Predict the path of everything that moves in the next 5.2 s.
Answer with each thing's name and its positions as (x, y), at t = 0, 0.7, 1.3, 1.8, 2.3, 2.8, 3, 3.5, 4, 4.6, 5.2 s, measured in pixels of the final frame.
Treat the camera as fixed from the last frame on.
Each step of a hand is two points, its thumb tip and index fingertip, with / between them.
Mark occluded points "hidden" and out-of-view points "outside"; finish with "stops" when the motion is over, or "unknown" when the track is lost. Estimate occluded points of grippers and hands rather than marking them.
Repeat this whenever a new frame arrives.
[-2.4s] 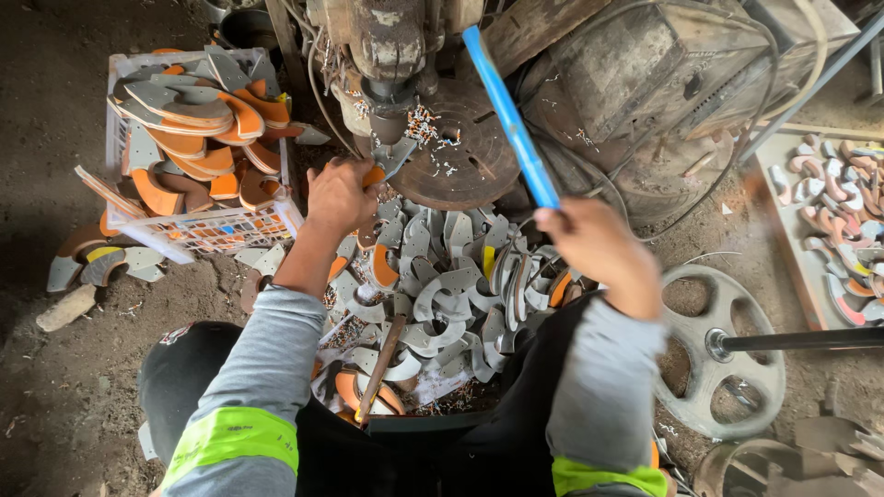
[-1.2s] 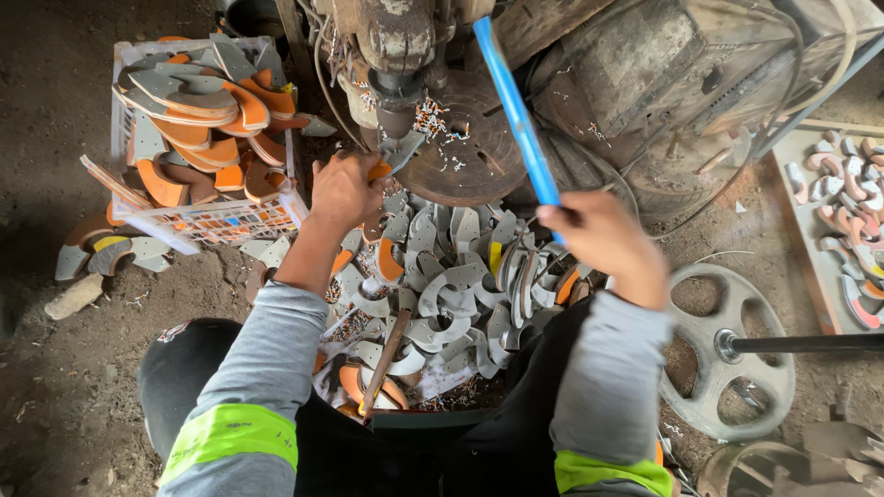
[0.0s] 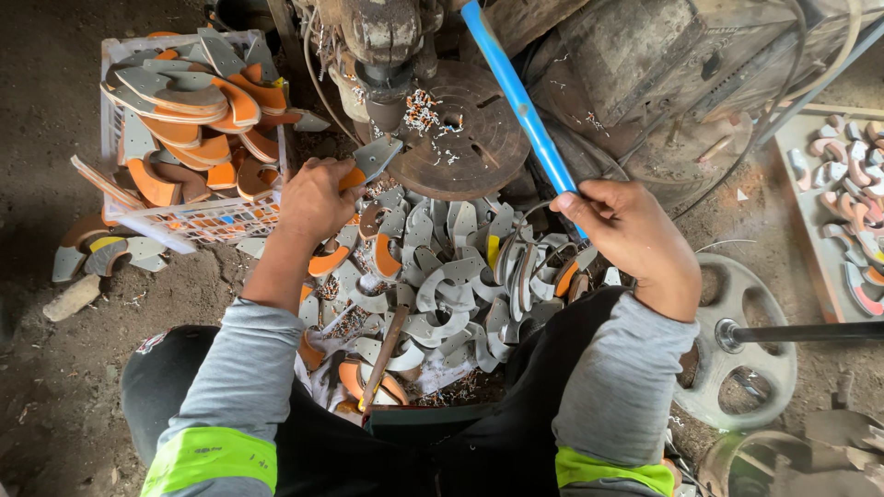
blue drill press lever: (521, 108) (524, 100) (492, 109) (487, 107) (490, 105) (533, 87) (531, 87) (529, 94) (501, 115) (513, 110) (491, 108)
curved gray and orange piece: (366, 164) (366, 166) (364, 166) (364, 165) (366, 165) (426, 285) (454, 274) (368, 156) (375, 159) (358, 166) (355, 166)
left hand: (359, 192)/(352, 166) (358, 193)/(348, 165) (357, 195)/(351, 170) (357, 194)/(350, 167) (358, 196)/(350, 170) (397, 294)/(407, 296) (434, 271)/(457, 267) (348, 154)/(361, 160) (354, 155)/(366, 161) (336, 167)/(346, 174) (336, 167)/(346, 174)
right hand: (558, 203)/(563, 207) (564, 195)/(567, 210) (513, 200)/(524, 199) (497, 187)/(505, 183) (499, 189)/(511, 191) (589, 178)/(580, 184) (589, 176)/(580, 186) (589, 187)/(578, 195) (520, 208)/(530, 208) (558, 210)/(557, 210) (504, 194)/(512, 195)

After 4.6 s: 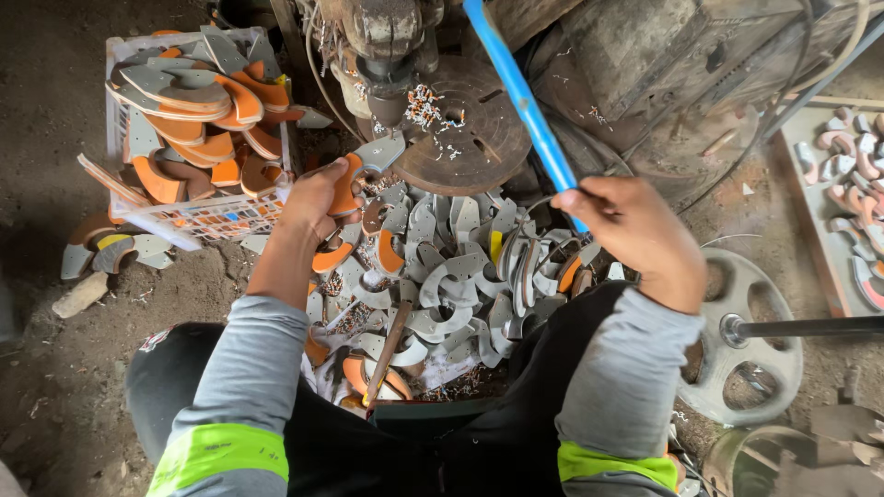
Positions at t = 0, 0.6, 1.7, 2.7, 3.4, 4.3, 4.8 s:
blue drill press lever: (522, 102) (500, 100) (534, 87) (544, 113) (529, 95) stops
curved gray and orange piece: (365, 160) (362, 160) (365, 209) hidden hidden hidden hidden
curved gray and orange piece: hidden hidden hidden hidden (341, 237) (395, 152) (395, 151)
left hand: (343, 161)/(353, 168) (342, 160)/(352, 168) (354, 187)/(355, 233) (388, 278)/(389, 271) (346, 247)/(344, 246) (386, 185)/(377, 162) (387, 179)/(378, 162)
right hand: (567, 204)/(566, 205) (513, 188)/(521, 189) (595, 183)/(588, 187) (584, 185)/(577, 188) (584, 205)/(582, 207) (586, 196)/(582, 196) (580, 201)/(576, 201)

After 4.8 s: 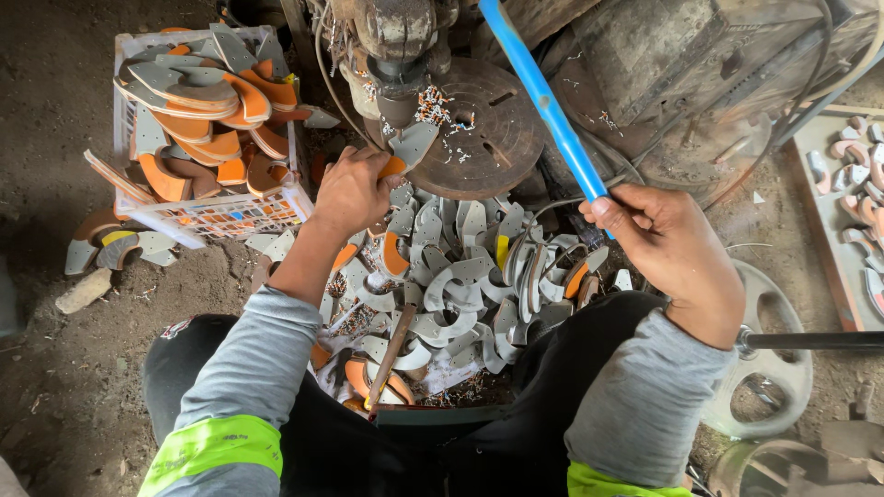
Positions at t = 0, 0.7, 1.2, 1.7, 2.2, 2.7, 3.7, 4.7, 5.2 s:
blue drill press lever: (544, 102) (541, 101) (522, 107) (513, 107) (548, 104) (530, 109) (528, 114) (566, 91) (558, 93)
curved gray and orange piece: (403, 155) (406, 152) (404, 154) (402, 157) (391, 150) (397, 145) (393, 148) (392, 149) (413, 190)
left hand: (395, 182)/(386, 165) (392, 180)/(386, 160) (392, 180)/(389, 161) (387, 179)/(387, 156) (379, 176)/(376, 147) (379, 175)/(377, 148) (379, 176)/(377, 152) (382, 176)/(380, 157) (401, 212)/(399, 195)
right hand: (594, 209)/(590, 208) (586, 214)/(590, 220) (553, 217)/(573, 235) (522, 199)/(541, 205) (593, 206)/(606, 208) (551, 213)/(562, 213) (545, 212)/(561, 217) (635, 193)/(627, 197) (620, 192)/(610, 198)

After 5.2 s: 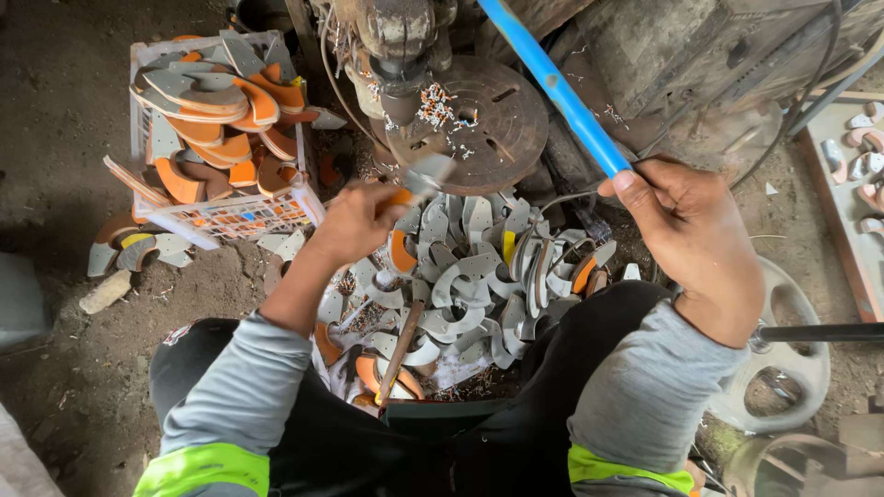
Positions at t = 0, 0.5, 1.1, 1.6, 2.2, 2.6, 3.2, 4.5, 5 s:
blue drill press lever: (555, 86) (550, 89) (536, 103) (546, 102) (568, 84) (541, 100) (536, 102) (548, 88) (549, 85)
curved gray and orange piece: (414, 185) (381, 160) (381, 161) (381, 160) (381, 163) (381, 160) (381, 162) (447, 245) (459, 235)
left hand: (402, 208)/(401, 191) (365, 191)/(363, 176) (367, 190)/(364, 169) (365, 186)/(363, 167) (365, 190)/(362, 173) (368, 189)/(363, 171) (369, 189)/(363, 166) (447, 240)/(462, 223) (451, 261)/(455, 217)
right hand: (619, 185)/(609, 191) (606, 190)/(599, 191) (576, 208)/(579, 207) (582, 202)/(597, 214) (657, 187)/(648, 201) (575, 206)/(589, 217) (578, 207)/(584, 212) (608, 182)/(599, 196) (606, 181)/(597, 195)

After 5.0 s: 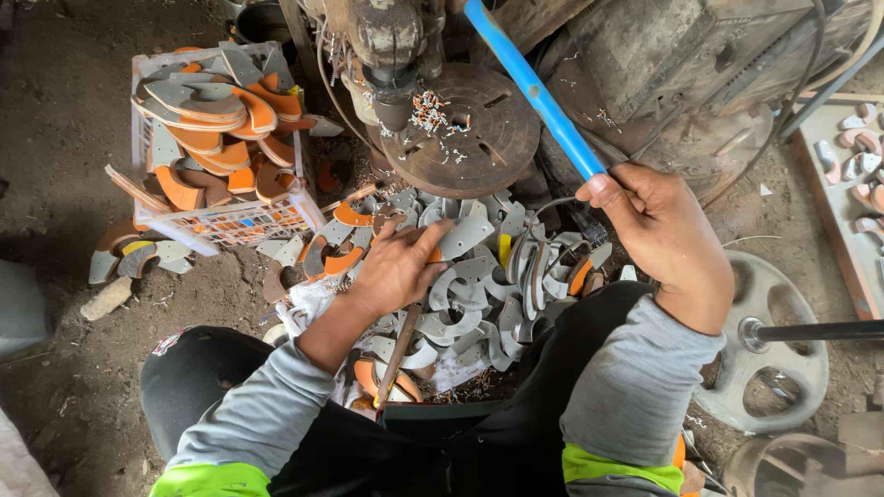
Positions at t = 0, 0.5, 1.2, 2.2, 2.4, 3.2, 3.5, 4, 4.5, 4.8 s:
blue drill press lever: (536, 91) (538, 89) (536, 92) (535, 88) (532, 94) (510, 109) (550, 90) (519, 111) (519, 110) (511, 108)
curved gray and orange piece: (453, 240) (436, 273) (398, 182) (375, 178) (382, 171) (392, 165) (389, 166) (369, 176) stops
left hand: (446, 266)/(449, 222) (446, 281)/(447, 283) (394, 176)/(402, 179) (370, 173)/(379, 181) (377, 164)/(381, 172) (390, 158)/(396, 166) (388, 160)/(394, 167) (365, 172)/(369, 175) stops
right hand: (594, 184)/(587, 197) (597, 183)/(589, 194) (595, 182)/(591, 191) (597, 181)/(593, 191) (594, 190)/(588, 197) (529, 202)/(541, 205) (609, 187)/(604, 202) (554, 209)/(557, 211) (554, 208)/(557, 212) (536, 200)/(536, 204)

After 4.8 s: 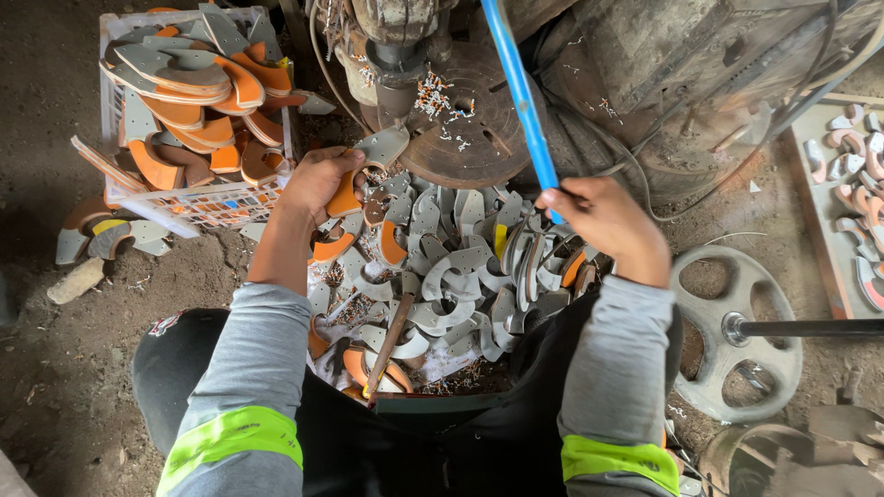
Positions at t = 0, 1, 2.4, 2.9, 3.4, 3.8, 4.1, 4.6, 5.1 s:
blue drill press lever: (521, 97) (530, 97) (573, 72) (567, 77) (569, 84) (590, 103) (580, 108) (549, 79) (551, 80)
curved gray and orange piece: (365, 160) (379, 142) (371, 212) (388, 264) (402, 272) hidden hidden hidden hidden
left hand: (360, 155)/(365, 160) (377, 135)/(384, 142) (370, 185)/(359, 222) (410, 209)/(399, 247) (411, 250)/(405, 231) (498, 371)/(505, 356) (491, 331)/(491, 328) (349, 306)/(308, 301) (350, 288)/(347, 300)
right hand: (542, 195)/(540, 198) (567, 208)/(562, 207) (652, 158)/(618, 177) (640, 163)/(611, 183) (635, 155)/(604, 180) (629, 143)/(599, 164) (628, 148)/(598, 169) (615, 173)/(586, 198) (611, 170)/(582, 195)

